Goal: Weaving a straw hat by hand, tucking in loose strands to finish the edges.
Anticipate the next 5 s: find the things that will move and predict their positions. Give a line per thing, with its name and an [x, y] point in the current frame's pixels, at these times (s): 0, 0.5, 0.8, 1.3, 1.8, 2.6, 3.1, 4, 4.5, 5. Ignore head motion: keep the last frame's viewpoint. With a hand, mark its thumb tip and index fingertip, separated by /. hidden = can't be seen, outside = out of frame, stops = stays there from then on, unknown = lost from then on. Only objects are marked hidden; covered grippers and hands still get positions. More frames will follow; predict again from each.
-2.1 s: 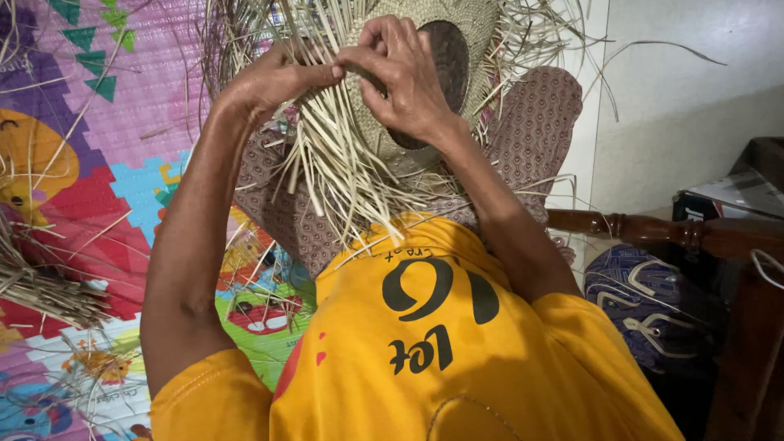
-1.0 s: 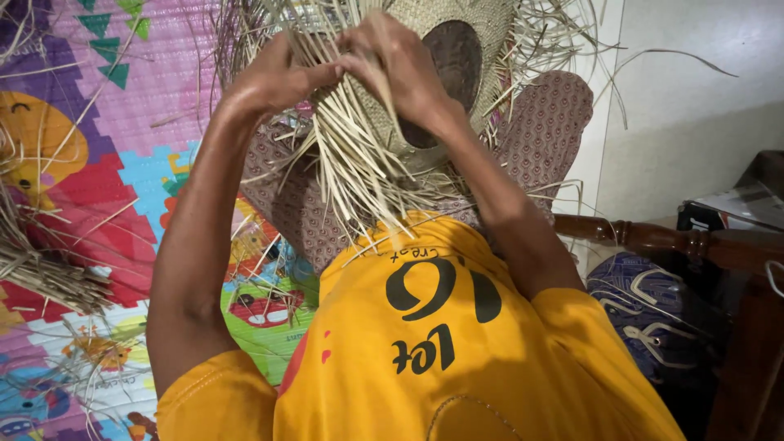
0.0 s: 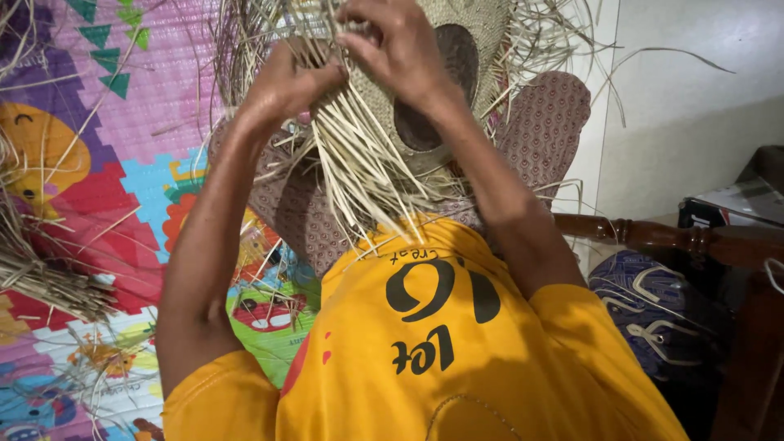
left hand: [343, 70]/[338, 59] [341, 66]/[332, 60] [357, 62]/[350, 72] [351, 71]/[326, 51] [357, 62]/[332, 47] [355, 63]/[316, 46] [321, 81]/[297, 98] [310, 89]/[297, 106] [301, 99]/[307, 106] [306, 93]/[324, 102]
right hand: [340, 35]/[338, 17] [361, 82]/[357, 75] [354, 46]/[358, 53] [363, 38]/[359, 44] [351, 58]/[354, 55] [376, 101]/[361, 93] [360, 89]/[352, 78] [360, 93]/[357, 85] [333, 92]/[323, 84] [323, 91]/[317, 89]

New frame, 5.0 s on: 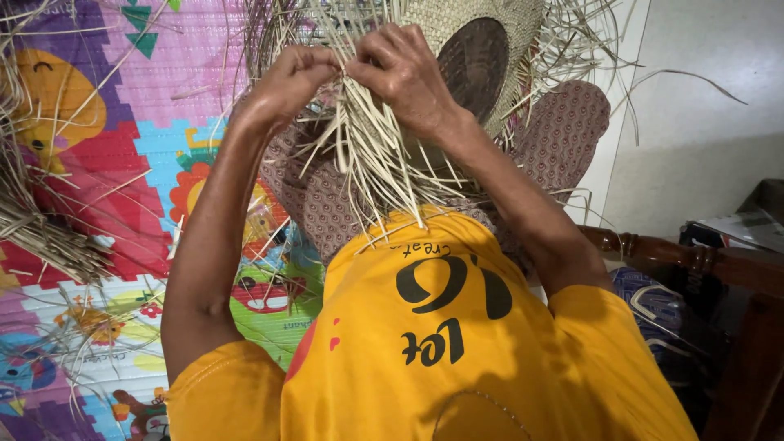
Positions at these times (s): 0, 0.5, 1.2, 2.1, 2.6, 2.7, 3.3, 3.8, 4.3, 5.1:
left hand: [337, 68]/[353, 80] [338, 72]/[332, 33] [340, 70]/[334, 49] [344, 68]/[330, 49] [337, 73]/[328, 45] [336, 70]/[327, 43] [340, 69]/[332, 62] [349, 66]/[335, 51] [340, 67]/[338, 61] [338, 69]/[339, 66]
right hand: [355, 67]/[350, 63] [359, 75]/[347, 63] [460, 151]/[394, 117] [337, 58]/[340, 50] [398, 50]/[388, 40] [396, 83]/[375, 57] [332, 72]/[344, 47] [350, 74]/[351, 64] [347, 82]/[349, 72] [390, 43]/[356, 59]

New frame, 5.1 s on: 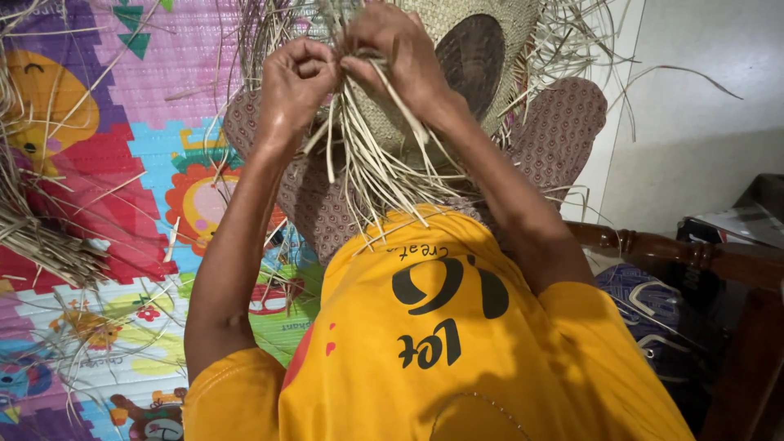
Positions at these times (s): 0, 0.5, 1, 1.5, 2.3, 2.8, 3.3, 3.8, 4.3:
left hand: [334, 69]/[334, 66] [346, 64]/[340, 47] [338, 61]/[338, 62] [345, 58]/[348, 59] [356, 61]/[357, 55] [359, 58]/[361, 61] [362, 55]/[356, 52] [364, 57]/[370, 64] [381, 40]/[373, 66]
right hand: [384, 42]/[351, 59] [336, 47]/[340, 40] [351, 72]/[352, 70] [347, 43]/[353, 14] [352, 35]/outside [356, 61]/[357, 48] [373, 40]/[364, 34] [361, 35]/[369, 32] [353, 96]/[362, 85]

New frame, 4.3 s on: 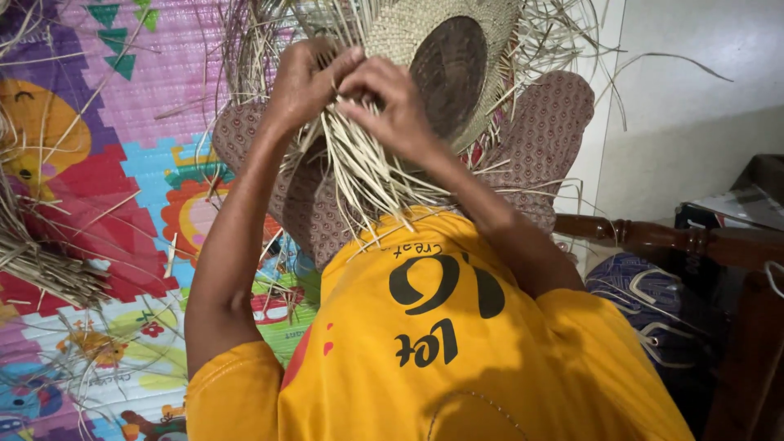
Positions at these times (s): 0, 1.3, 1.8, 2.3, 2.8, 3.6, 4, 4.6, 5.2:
left hand: [358, 48]/[353, 74] [366, 44]/[306, 26] [362, 54]/[350, 52] [331, 17]/[354, 31] [281, 146]/[241, 127] [190, 164]/[208, 163] [216, 148]/[188, 142] [172, 107]/[172, 97] [211, 73]/[206, 74]
right hand: [335, 104]/[343, 92] [380, 94]/[382, 67] [372, 96]/[370, 85] [352, 189]/[352, 184] [556, 128]/[582, 103] [559, 88]/[571, 71] [554, 78]/[563, 70] stops

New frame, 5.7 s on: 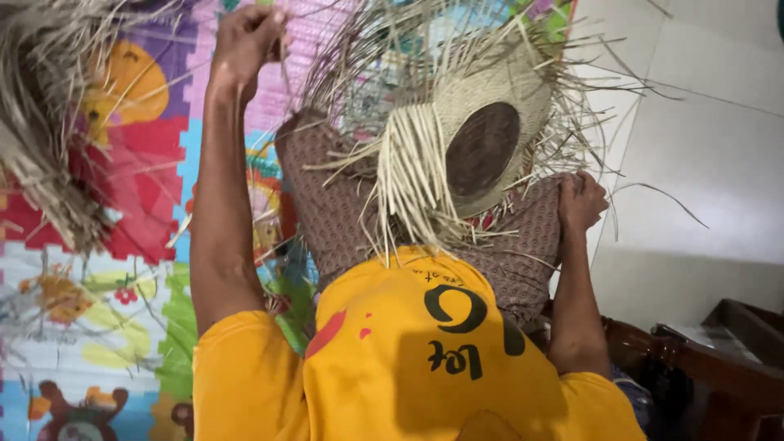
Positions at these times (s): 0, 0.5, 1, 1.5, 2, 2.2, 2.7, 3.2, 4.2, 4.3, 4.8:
single long straw strand: [285, 67] [348, 85] [423, 106] [444, 110] [466, 114] [477, 108] [450, 131] hidden hidden hidden [406, 148]
left hand: [283, 8]/[287, 21] outside/[310, 14] [366, 124]/[373, 118] [338, 92]/[351, 92] [403, 130]/[404, 128] [404, 121]/[399, 122] [425, 132]/[420, 130] [446, 85]/[445, 89] [439, 112]/[442, 130] [460, 159]/[459, 156] [315, 169]/[318, 164]
right hand: [568, 173]/[577, 170] [597, 88]/[597, 98] [483, 86]/[483, 97] [579, 136]/[575, 125] [509, 107]/[501, 106] [537, 97]/[531, 95] [438, 138]/[446, 123] [461, 88]/[456, 100] [454, 91]/[446, 101] [528, 90]/[518, 97] [489, 118]/[489, 104]

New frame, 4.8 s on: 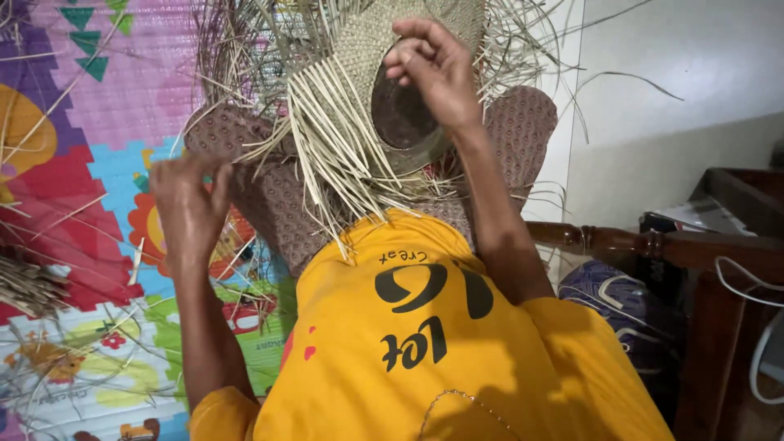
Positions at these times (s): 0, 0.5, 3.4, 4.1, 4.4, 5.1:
single long straw strand: [318, 113] [380, 96] [391, 27] [383, 47] [350, 69] [335, 65]
left hand: [228, 167]/[231, 160] [335, 85]/[308, 98] unknown
right hand: [401, 49]/[396, 31] [339, 98]/[339, 79] [506, 37]/[506, 38] [473, 21]/[497, 3] [316, 73]/[317, 53] [315, 62]/[320, 60]

